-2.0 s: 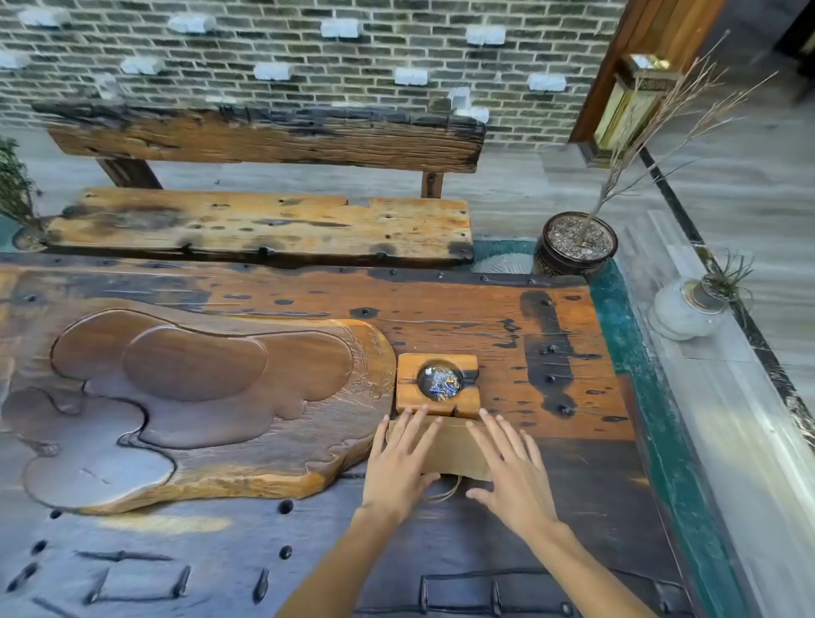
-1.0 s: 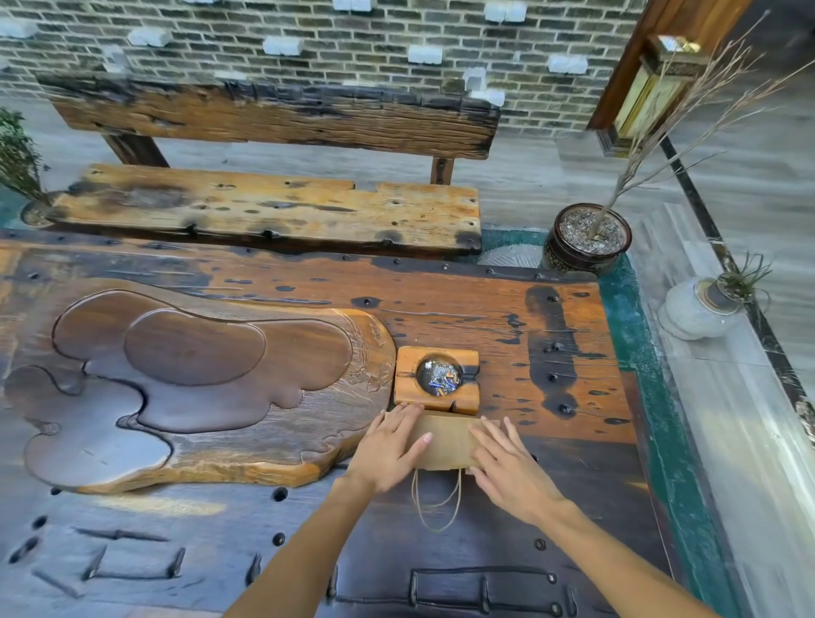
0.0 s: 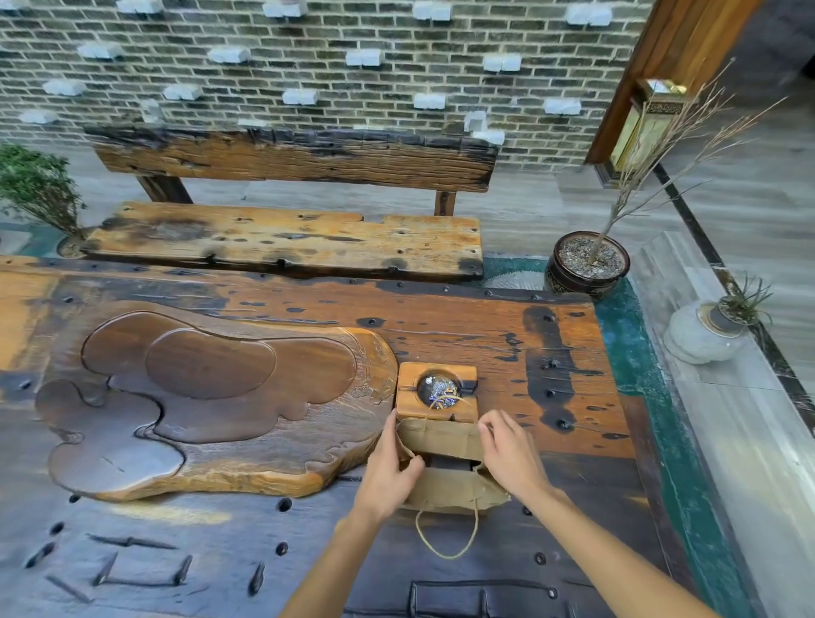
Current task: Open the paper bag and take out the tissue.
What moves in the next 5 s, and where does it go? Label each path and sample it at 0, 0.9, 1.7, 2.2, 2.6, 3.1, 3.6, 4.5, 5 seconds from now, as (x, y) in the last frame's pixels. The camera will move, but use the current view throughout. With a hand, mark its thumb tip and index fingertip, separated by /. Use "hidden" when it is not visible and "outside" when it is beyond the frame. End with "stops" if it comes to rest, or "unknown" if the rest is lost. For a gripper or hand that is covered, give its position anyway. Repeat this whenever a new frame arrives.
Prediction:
brown paper bag: (448, 469) (446, 481) (445, 470) (456, 480) (461, 477) (460, 480) (463, 476) (475, 522) (475, 522)
white tissue: hidden hidden (446, 476) (446, 476) (452, 475) (448, 471) (446, 472) (506, 479) (496, 437)
left hand: (419, 459)/(396, 410) (383, 445)/(379, 415) (379, 451)/(379, 419) (386, 455)/(387, 417) (387, 453)/(386, 415) (385, 454)/(385, 417) (402, 460)/(401, 420) (510, 449)/(492, 458) (488, 423)/(484, 402)
right hand: (484, 424)/(482, 433) (502, 485)/(510, 511) (471, 494)/(446, 441) (471, 519)/(449, 448) (489, 484)/(482, 475) (489, 483)/(476, 476) (482, 473)/(479, 470) (496, 396)/(483, 398) (530, 392)/(496, 413)

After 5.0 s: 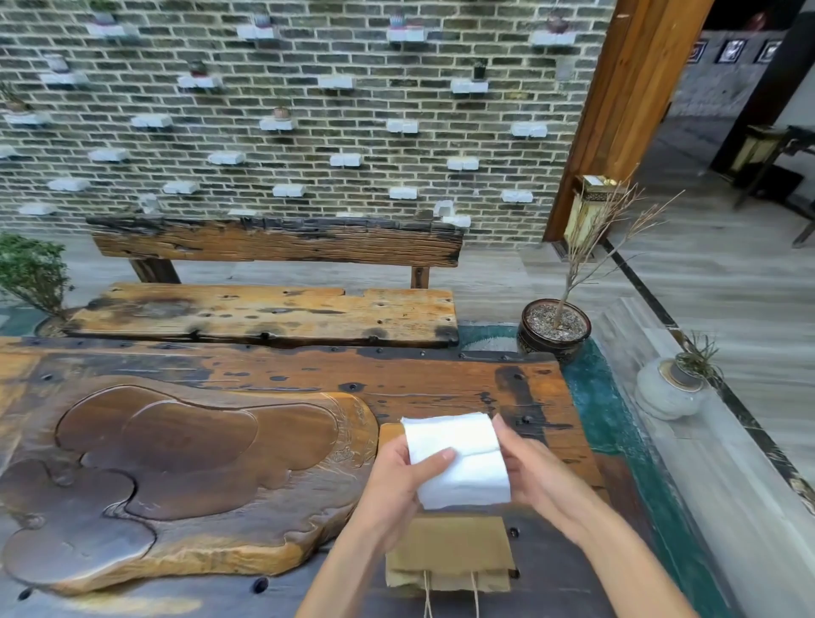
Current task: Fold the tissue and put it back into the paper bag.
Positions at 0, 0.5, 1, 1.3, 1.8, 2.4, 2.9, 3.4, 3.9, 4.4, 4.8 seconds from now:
white tissue: (457, 460) (458, 458) (454, 460) (458, 448) (453, 450) (469, 454) (467, 442) (462, 435) (461, 453) (459, 434) (461, 439)
left hand: (454, 455)/(452, 440) (449, 446)/(454, 432) (433, 433)/(415, 452) (421, 441)/(431, 440) (415, 433)/(426, 416) (441, 415)/(445, 422) (437, 403)/(423, 444) (423, 393)/(439, 427) (453, 395)/(449, 416) (433, 391)/(445, 406) (448, 399)/(460, 412)
right hand: (486, 423)/(462, 448) (457, 446)/(456, 438) (484, 436)/(481, 437) (498, 435)/(479, 423) (506, 408)/(491, 405) (489, 413)/(482, 415) (498, 400)/(482, 406) (497, 392)/(483, 426) (492, 398)/(488, 392) (483, 410)/(473, 419) (470, 393)/(459, 415)

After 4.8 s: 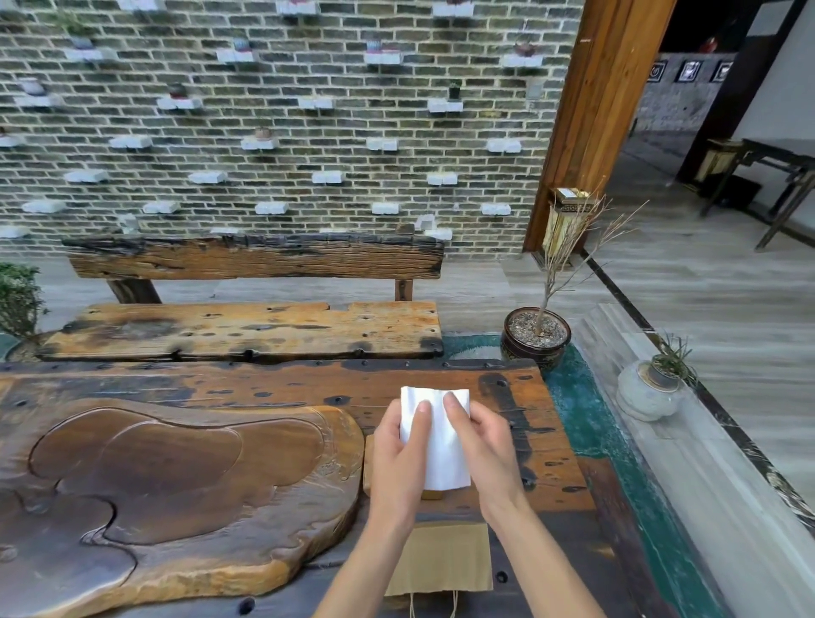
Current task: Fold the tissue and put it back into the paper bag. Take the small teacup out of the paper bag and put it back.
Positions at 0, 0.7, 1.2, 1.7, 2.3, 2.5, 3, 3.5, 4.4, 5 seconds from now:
brown paper bag: (437, 558) (437, 558) (437, 558) (437, 558) (437, 558) (433, 549) (436, 557) (437, 592) (440, 597) (443, 602)
white tissue: (436, 437) (430, 443) (454, 454) (490, 518) (500, 558) (503, 563) (534, 578) (478, 593) (444, 592) (431, 598)
left hand: (424, 401)/(436, 414) (408, 403)/(417, 430) (385, 409)/(411, 418) (398, 524)/(402, 529) (387, 599)/(405, 530) (395, 592)/(406, 541) (400, 546)/(404, 549) (403, 526)/(404, 551) (414, 564)/(369, 514) (372, 584)/(372, 527)
right hand: (445, 394)/(436, 417) (435, 401)/(426, 413) (455, 432)/(432, 428) (491, 492)/(467, 481) (494, 542)/(477, 530) (498, 548)/(482, 534) (529, 563)/(516, 549) (476, 581)/(461, 579) (438, 569)/(420, 557) (430, 576)/(434, 574)

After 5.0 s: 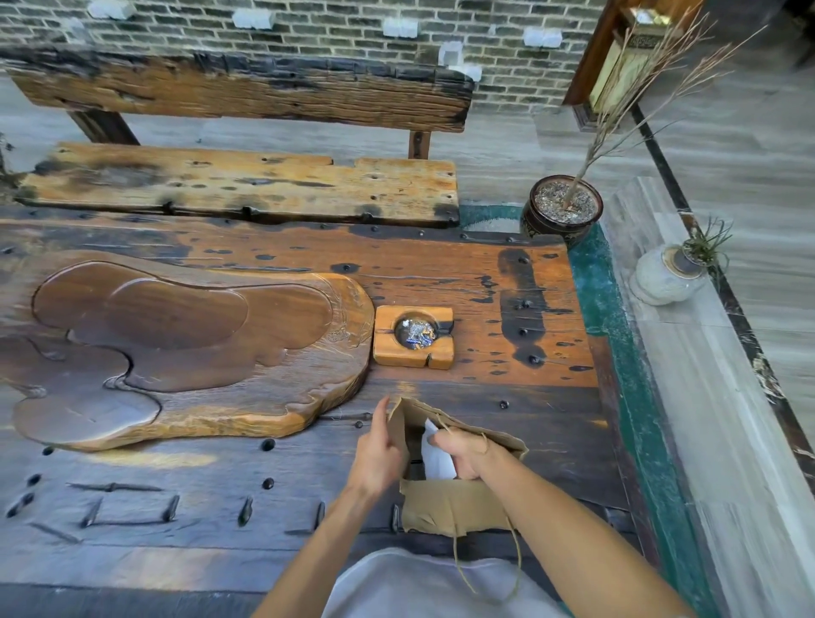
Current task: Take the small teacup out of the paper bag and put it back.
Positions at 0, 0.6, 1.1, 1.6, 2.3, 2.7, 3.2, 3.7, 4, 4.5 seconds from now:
brown paper bag: (456, 474) (444, 476) (444, 473) (458, 468) (464, 456) (466, 450) (459, 449) (461, 449) (465, 451) (467, 453)
right hand: (438, 440)/(442, 436) (423, 449)/(413, 455) (423, 436)/(418, 442) (440, 463)/(442, 461) (472, 504)/(458, 439) (484, 478)/(461, 465) (450, 465)/(440, 458) (483, 454)/(458, 444) (477, 453)/(465, 454) (481, 459)/(475, 455)

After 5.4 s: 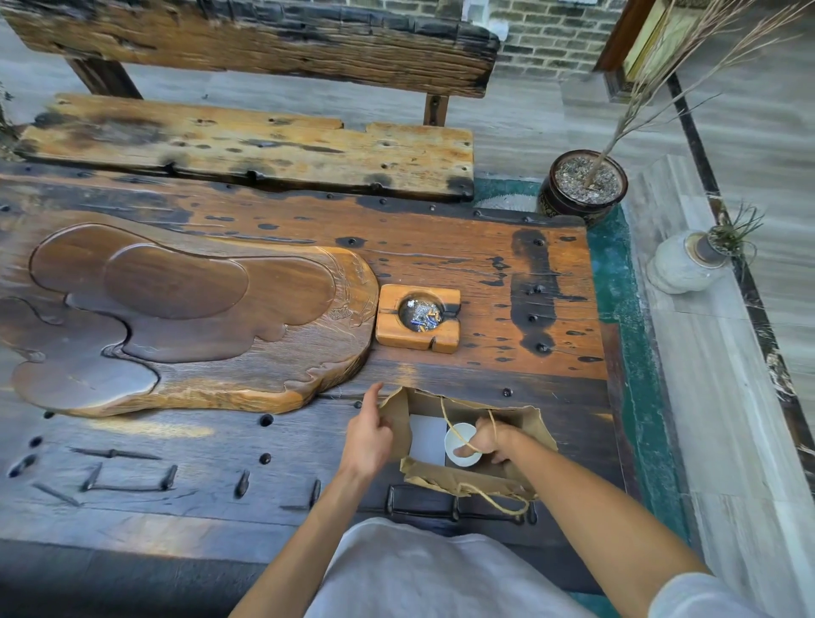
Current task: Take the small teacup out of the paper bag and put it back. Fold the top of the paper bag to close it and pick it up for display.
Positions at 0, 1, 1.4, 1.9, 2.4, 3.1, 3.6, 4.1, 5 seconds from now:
brown paper bag: (466, 446) (468, 446) (467, 446) (466, 453) (462, 456) (451, 447) (451, 446) (453, 451) (495, 291)
left hand: (378, 428)/(380, 386) (421, 425)/(404, 389) (389, 365)/(393, 384) (414, 395)/(424, 428) (418, 449)/(423, 437) (430, 438)/(429, 435) (408, 442)/(413, 436) (407, 447)/(410, 446) (401, 226)/(388, 212)
right hand: (451, 453)/(477, 434) (504, 447)/(506, 449) (560, 394)/(554, 413) (510, 404)/(506, 430) (497, 447)/(496, 431) (474, 437)/(475, 431) (497, 451)/(493, 440) (496, 454)/(495, 445) (572, 248)/(581, 241)

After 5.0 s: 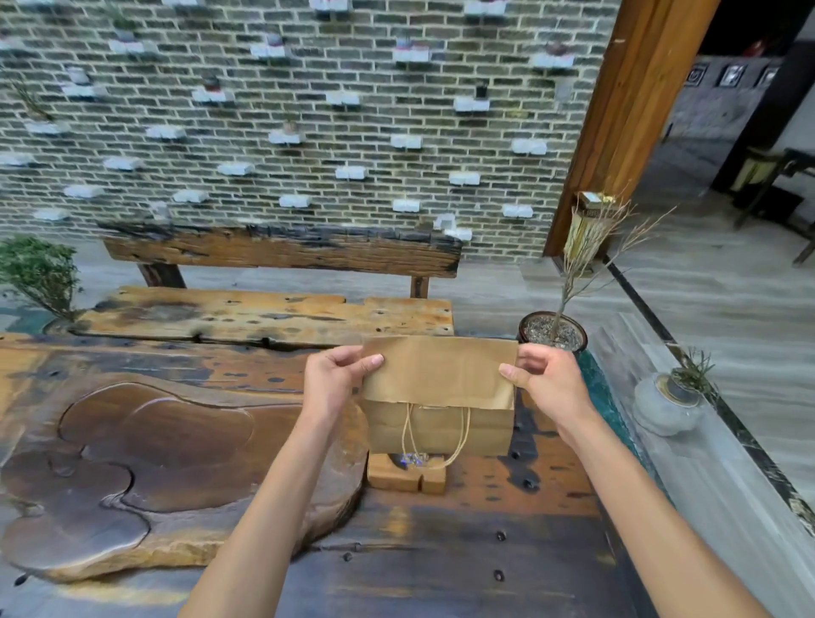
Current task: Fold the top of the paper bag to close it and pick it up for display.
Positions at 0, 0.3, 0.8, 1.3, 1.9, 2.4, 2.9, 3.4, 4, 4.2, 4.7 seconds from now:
brown paper bag: (439, 395) (441, 293) (373, 218) outside hidden hidden outside outside outside outside outside
left hand: (380, 361)/(372, 352) (372, 241)/(358, 237) (270, 167)/(266, 153) outside unknown
right hand: (496, 370)/(499, 364) (515, 257)/(527, 228) (468, 164)/(462, 130) (86, 211)/(62, 176) outside unknown

